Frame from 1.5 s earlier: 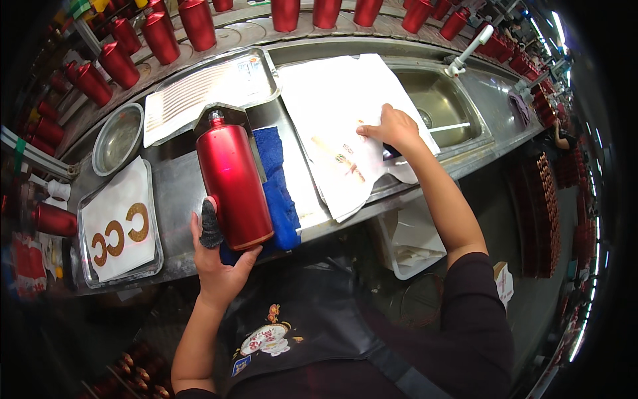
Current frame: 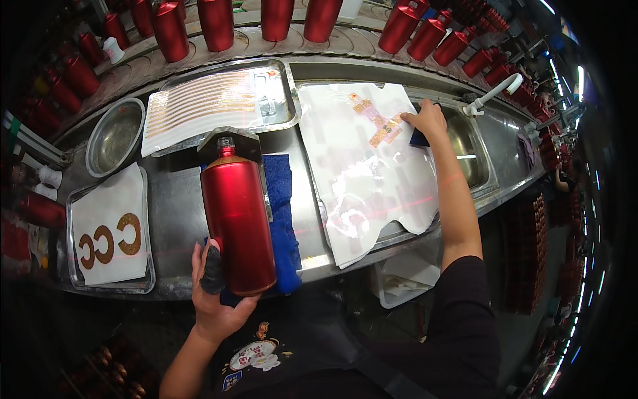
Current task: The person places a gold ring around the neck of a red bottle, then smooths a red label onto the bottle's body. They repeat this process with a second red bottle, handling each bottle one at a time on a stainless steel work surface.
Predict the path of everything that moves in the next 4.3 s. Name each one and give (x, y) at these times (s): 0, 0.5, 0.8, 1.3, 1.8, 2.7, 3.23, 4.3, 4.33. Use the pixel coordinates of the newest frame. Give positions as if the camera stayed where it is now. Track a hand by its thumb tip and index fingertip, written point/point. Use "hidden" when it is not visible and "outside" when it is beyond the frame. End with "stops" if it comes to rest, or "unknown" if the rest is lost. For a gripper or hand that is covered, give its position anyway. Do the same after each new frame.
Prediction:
gold-printed label decal: (377, 122) (399, 116) (403, 112) (371, 109) (246, 126) (250, 201) (246, 206) (249, 211) (249, 212)
dark blue squeegee card: (419, 139) (439, 133) (433, 140) (420, 127) (362, 190) (334, 287) hidden hidden hidden
left hand: (255, 292)/(219, 244) (264, 288)/(239, 246) (265, 284)/(241, 245) (198, 254)/(184, 222) (202, 164)/(197, 170) (210, 253)/(195, 231) (248, 255)/(226, 209) (248, 267)/(228, 217) (248, 267)/(228, 217)
right hand: (401, 117)/(419, 109) (419, 114)/(422, 119) (429, 110)/(433, 114) (396, 81)/(391, 89) (317, 89)/(301, 110) (308, 238)/(305, 241) (267, 254)/(253, 212) (266, 266)/(255, 208) (267, 267)/(255, 209)

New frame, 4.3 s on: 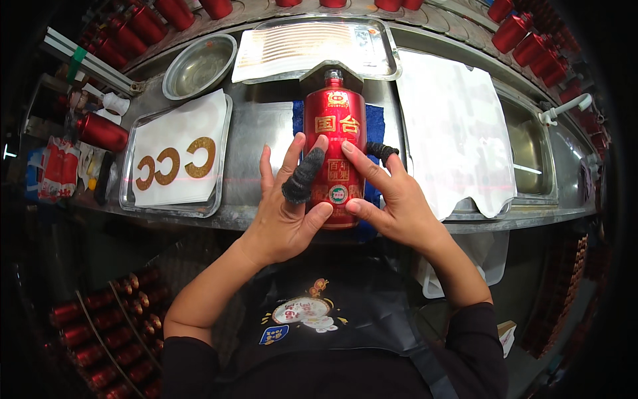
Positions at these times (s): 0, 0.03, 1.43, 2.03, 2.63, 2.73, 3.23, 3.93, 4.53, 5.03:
left hand: (330, 206)/(325, 147) (329, 206)/(325, 147) (328, 210)/(304, 128) (326, 211)/(296, 125) (342, 206)/(329, 128) (342, 207)/(332, 129) (343, 202)/(336, 129) (337, 206)/(326, 134) (327, 200)/(311, 130) (326, 200)/(312, 132)
right hand: (348, 209)/(349, 148) (349, 210)/(349, 149) (351, 210)/(347, 135) (354, 211)/(357, 132) (343, 197)/(349, 126) (342, 198)/(349, 125) (338, 186)/(344, 119) (348, 194)/(352, 129) (352, 200)/(352, 140) (347, 211)/(347, 144)

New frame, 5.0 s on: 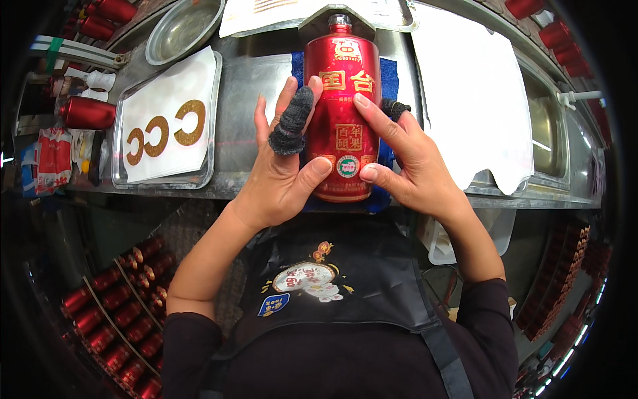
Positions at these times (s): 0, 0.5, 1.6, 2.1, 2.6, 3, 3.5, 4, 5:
dark blue squeegee card: hidden hidden hidden (453, 98) (364, 61) (380, 122) (378, 75) (336, 173) (390, 200)
left hand: (332, 167)/(313, 87) (341, 163)/(333, 94) unknown
right hand: (356, 179)/(357, 100) (350, 169)/(356, 96) (352, 158)/(356, 81) (463, 84)/(449, 73) (359, 81)/(342, 50) (375, 93)/(387, 69) (386, 62)/(395, 41) (342, 211)/(334, 207) (385, 207)/(398, 192)

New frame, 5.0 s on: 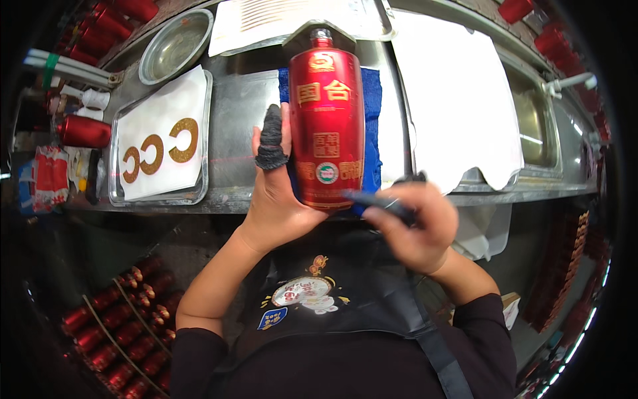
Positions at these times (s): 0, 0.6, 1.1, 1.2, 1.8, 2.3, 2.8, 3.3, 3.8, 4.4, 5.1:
red bottle: (326, 124) (318, 122) (327, 122) (327, 124) (333, 122) (327, 122) (329, 115) (336, 115) (325, 123) stops
gold-printed label decal: (325, 125) (299, 123) (312, 121) (333, 120) (356, 118) (352, 121) (358, 114) (365, 128) (348, 131) (341, 123) (316, 123)
dark blue squeegee card: (379, 204) (367, 179) (369, 171) (398, 148) (404, 154) (390, 167) (347, 184) (290, 204) (389, 186) (354, 62) (395, 162)
left hand: (349, 203)/(290, 110) (335, 203)/(285, 111) (335, 191)/(302, 117) (336, 192)/(300, 120) (344, 194)/(291, 122) (329, 156)/(276, 108) (318, 149)/(281, 107) (283, 135)/(295, 104) (325, 210)/(296, 127) (351, 210)/(303, 120) (340, 205)/(300, 126)
right hand: (374, 212)/(385, 195) (374, 166)/(387, 157) (370, 156)/(384, 146) (381, 146)/(393, 136) (393, 157)/(405, 152) (380, 173)/(393, 164) (341, 186)/(333, 173) (319, 206)/(289, 201) (382, 195)/(387, 181) (349, 68)/(347, 58) (384, 175)/(392, 169)

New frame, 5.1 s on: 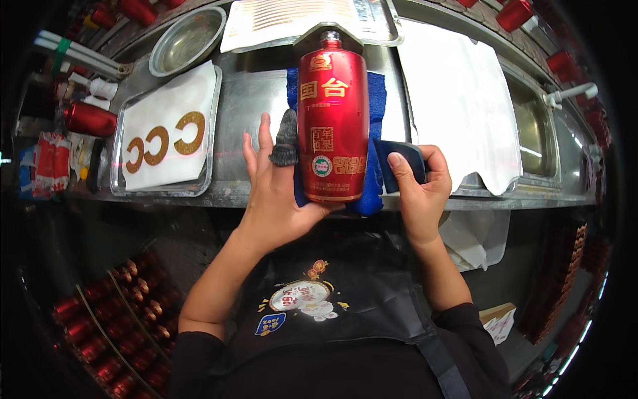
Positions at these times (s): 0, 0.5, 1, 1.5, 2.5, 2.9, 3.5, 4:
red bottle: (333, 122) (333, 120) (344, 120) (366, 127) (179, 313) (174, 321) hidden hidden
gold-printed label decal: (323, 121) (315, 124) (345, 123) (366, 122) hidden hidden hidden hidden
dark blue squeegee card: (399, 165) (397, 158) (422, 118) (400, 173) (282, 186) (283, 225) outside outside
left hand: (342, 205)/(307, 123) (343, 203)/(309, 130) (297, 66)/(296, 80) (337, 27)/(324, 34) (174, 317)/(174, 320) (164, 322)/(162, 327) (168, 91)/(142, 78) (93, 100)/(75, 123)
right hand: (388, 177)/(395, 171) (387, 160)/(396, 159) (428, 113)/(424, 97) (352, 204)/(381, 123) (296, 204)/(252, 159) (283, 243)/(253, 191) outside outside

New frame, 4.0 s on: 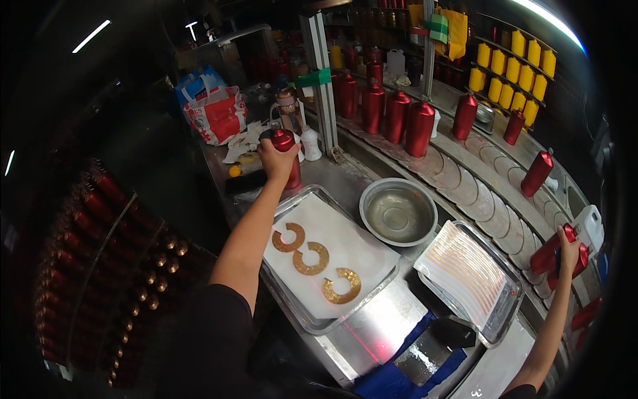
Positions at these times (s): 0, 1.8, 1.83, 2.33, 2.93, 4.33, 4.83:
red bottle: (286, 158) (311, 356) (307, 354) (291, 328) (382, 330) (384, 340) (384, 340)
red bottle: (550, 251) (350, 161) (347, 159) (352, 167) stops
dark blue squeegee card: (557, 261) (372, 179) (367, 178) (372, 176) (400, 386) hidden hidden
gold C-shaped ring decal: (341, 285) (341, 285) (341, 285) (341, 285) (341, 285) (345, 225) (322, 205)
left hand: (299, 145)/(271, 138) (306, 381)/(323, 313) (302, 379)/(318, 311) (279, 307)/(306, 273) (381, 357)/(405, 293) (329, 221)/(314, 198) (308, 201)/(299, 186)
right hand: (561, 229)/(577, 236) (348, 152)/(383, 134) (340, 153)/(373, 135) (341, 160)/(375, 137) (384, 358)/(430, 304) (420, 375)/(454, 347) (416, 373)/(447, 348)

